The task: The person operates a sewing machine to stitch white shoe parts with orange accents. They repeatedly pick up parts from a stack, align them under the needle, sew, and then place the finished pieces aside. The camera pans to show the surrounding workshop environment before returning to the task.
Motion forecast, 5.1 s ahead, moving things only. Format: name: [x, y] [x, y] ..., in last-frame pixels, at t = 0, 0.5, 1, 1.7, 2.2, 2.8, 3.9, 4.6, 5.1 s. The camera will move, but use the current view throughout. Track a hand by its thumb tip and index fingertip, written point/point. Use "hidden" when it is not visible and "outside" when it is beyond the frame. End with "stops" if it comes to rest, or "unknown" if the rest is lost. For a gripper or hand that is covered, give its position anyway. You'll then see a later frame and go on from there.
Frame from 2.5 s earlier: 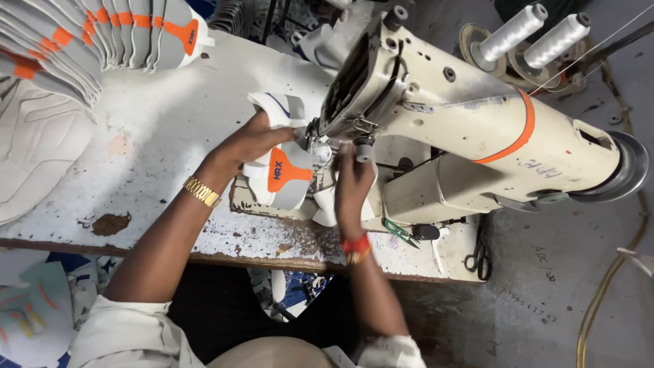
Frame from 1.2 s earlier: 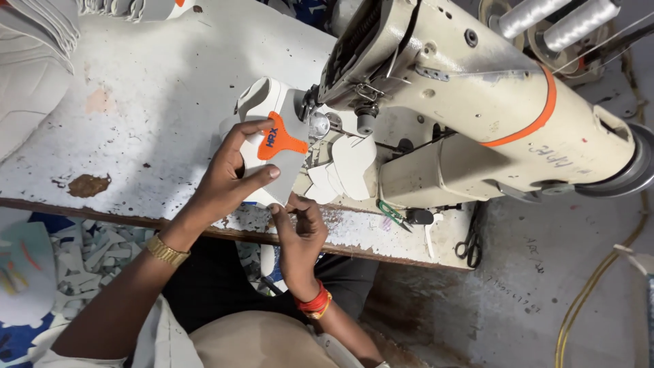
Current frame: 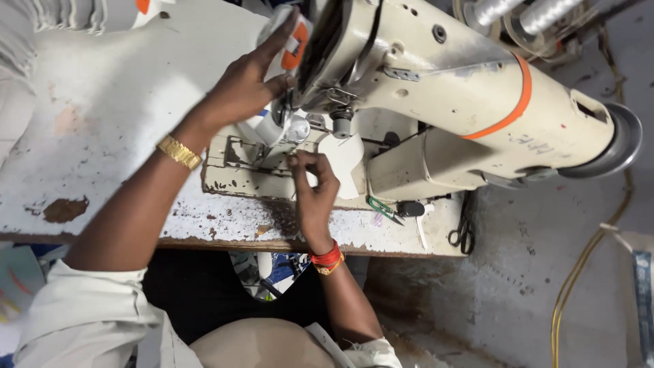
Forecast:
grey and white shoe upper with orange heel tab: [281, 77] [266, 89] [266, 89] [266, 89] [266, 89] [266, 89] [266, 89] [266, 89] hidden
grey and white shoe upper with orange heel tab: [12, 102] [12, 102] outside outside [126, 161] [159, 174] [188, 193] [237, 182] [241, 160]
small white heel stiffener: hidden [340, 156] [336, 154] [330, 164] [331, 182] [217, 224] [221, 149] hidden hidden
left hand: [295, 85]/[294, 14] [198, 64]/[176, 36] outside outside [200, 195]/[187, 174] [103, 221]/[114, 206] [190, 197]/[197, 168] [246, 160]/[245, 140] [259, 137]/[261, 115]
right hand: [296, 162]/[296, 160] [322, 178]/[347, 156] [321, 176]/[335, 159] [325, 168]/[334, 142] [326, 200]/[330, 189] [220, 229]/[212, 223] [205, 226]/[221, 168] [256, 218]/[273, 170] [246, 191]/[273, 152]

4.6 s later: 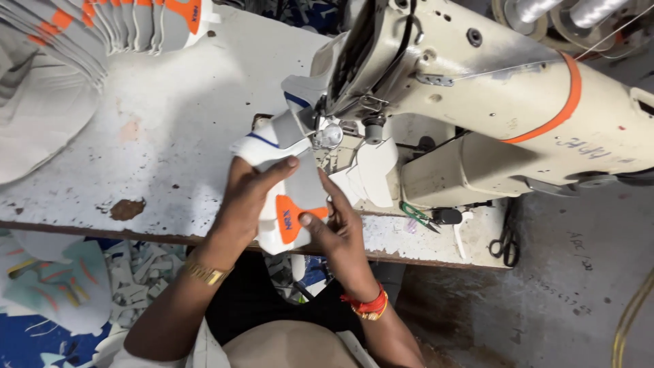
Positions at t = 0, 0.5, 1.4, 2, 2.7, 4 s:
grey and white shoe upper with orange heel tab: [284, 184] [287, 163] [283, 147] [285, 150] [275, 160] [306, 109]
left hand: [292, 163]/[290, 144] [304, 140]/[305, 118] [300, 122]/[306, 108] [291, 171]/[255, 119] [284, 179]/[283, 141] [312, 79]/[291, 37]
right hand: [302, 220]/[317, 172] [291, 193]/[317, 154] [348, 123]/[352, 114] [311, 201]/[315, 189] [286, 218]/[295, 211] [371, 191]/[390, 171]

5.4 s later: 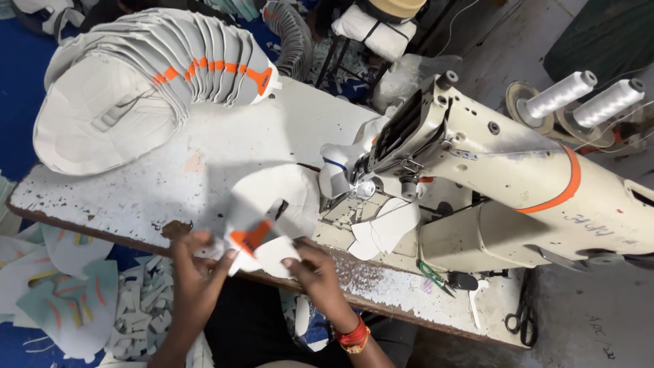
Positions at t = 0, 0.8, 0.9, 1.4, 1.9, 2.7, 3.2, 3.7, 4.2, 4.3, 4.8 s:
grey and white shoe upper with orange heel tab: [268, 215] [299, 242] [298, 241] [296, 250] [342, 225] [333, 199] [334, 187] [331, 196] [331, 204] [329, 206] [334, 189]
small white heel stiffener: [276, 256] [322, 226] [322, 223] [320, 218] hidden hidden hidden hidden hidden hidden hidden
left hand: [230, 253]/[218, 230] [294, 239]/[298, 217] [295, 238]/[298, 218] [291, 238]/[301, 221] [353, 205]/[349, 186] [349, 179]/[349, 168] [350, 174]/[354, 157] [335, 202]/[323, 183] [348, 232]/[339, 182] [342, 232]/[336, 187] [342, 205]/[335, 167]
right hand: [283, 267]/[279, 265] [327, 250]/[334, 217] [325, 255]/[329, 222] [302, 278]/[318, 232] [353, 252]/[368, 215] [345, 225]/[362, 205] [380, 179]/[381, 169] [366, 231]/[373, 220] [337, 265]/[343, 256] [332, 266]/[339, 257] [337, 240]/[345, 232]

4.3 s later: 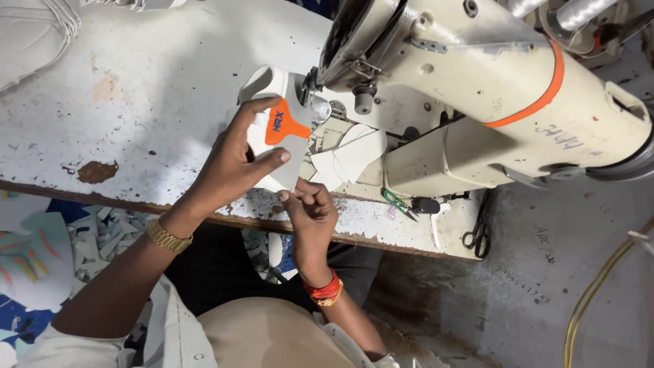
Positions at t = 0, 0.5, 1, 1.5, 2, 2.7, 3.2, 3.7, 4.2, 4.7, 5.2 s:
grey and white shoe upper with orange heel tab: [276, 128] [280, 107] [300, 82] [307, 66] [300, 77] stops
grey and white shoe upper with orange heel tab: [29, 43] [29, 43] [29, 43] [29, 43] [29, 43] outside outside [168, 130] [207, 157] [243, 160] [270, 168]
small white heel stiffener: hidden hidden hidden [365, 139] [361, 141] [353, 135] [354, 133] [297, 186] [249, 211] [266, 221] [300, 148]
left hand: [287, 154]/[277, 100] [286, 123]/[275, 75] [309, 71]/[288, 13] [322, 51]/outside [112, 78]/[98, 62] outside outside [210, 188]/[213, 177] [171, 186]/[180, 170] [231, 159]/[246, 151] [256, 168]/[261, 140]
right hand: [284, 195]/[291, 185] [287, 166]/[295, 156] [309, 133]/[317, 129] [370, 161]/[361, 131] [364, 159]/[362, 133] [340, 154]/[356, 130] [342, 153]/[362, 140] [303, 201]/[299, 191] [254, 209]/[246, 204] [271, 225]/[268, 222] [307, 166]/[319, 136]

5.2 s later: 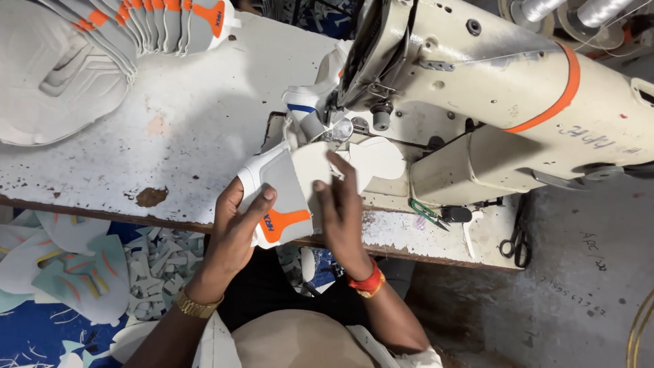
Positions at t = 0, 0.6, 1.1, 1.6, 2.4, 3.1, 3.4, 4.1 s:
grey and white shoe upper with orange heel tab: [312, 102] [312, 102] [312, 102] [312, 102] [327, 77] [344, 50] [356, 35] [356, 35]
grey and white shoe upper with orange heel tab: [274, 194] [275, 189] [298, 187] [313, 163] [303, 140] [306, 138] [311, 131] [301, 140]
left hand: [268, 192]/[274, 164] [270, 187]/[275, 163] [297, 160]/[305, 146] [324, 137]/[320, 119] [324, 114]/[334, 99] [319, 112]/[321, 110] [308, 147]/[285, 109] [307, 157]/[295, 108]
right hand: [319, 186]/[330, 156] [282, 216]/[299, 164] [311, 217]/[325, 170] [328, 188]/[342, 148] [343, 170]/[354, 149] [371, 115]/[408, 96] [323, 182]/[329, 166] [304, 203]/[312, 199]

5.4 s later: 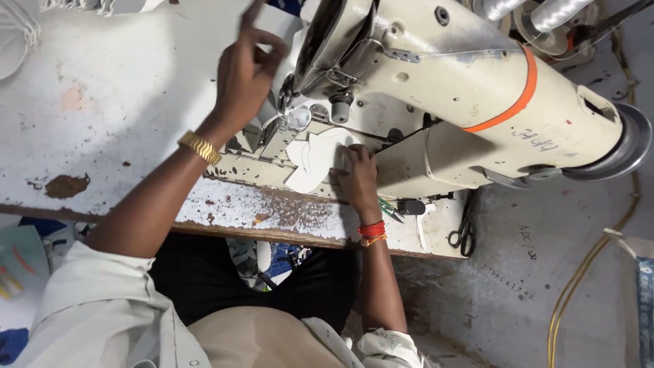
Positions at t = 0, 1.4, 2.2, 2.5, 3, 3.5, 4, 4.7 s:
grey and white shoe upper with orange heel tab: [12, 46] [72, 125] [168, 163] [175, 184] [197, 190] [211, 190] [261, 163] [245, 138]
small white heel stiffener: [335, 148] [203, 225] [217, 215] [254, 177] [230, 152] hidden hidden hidden
left hand: [284, 68]/[265, 9] [151, 162]/[152, 166] [144, 173]/[160, 159] [175, 183]/[184, 156] [200, 182]/[208, 153] [208, 165]/[226, 152] [273, 143]/[273, 130] [268, 110]/[279, 99]
right hand: [334, 172]/[343, 146] [221, 228]/[216, 219] [223, 226]/[217, 220] [266, 183]/[274, 154] [243, 198]/[237, 166] [234, 215]/[246, 165] [283, 194]/[291, 153] [262, 161]/[284, 138]

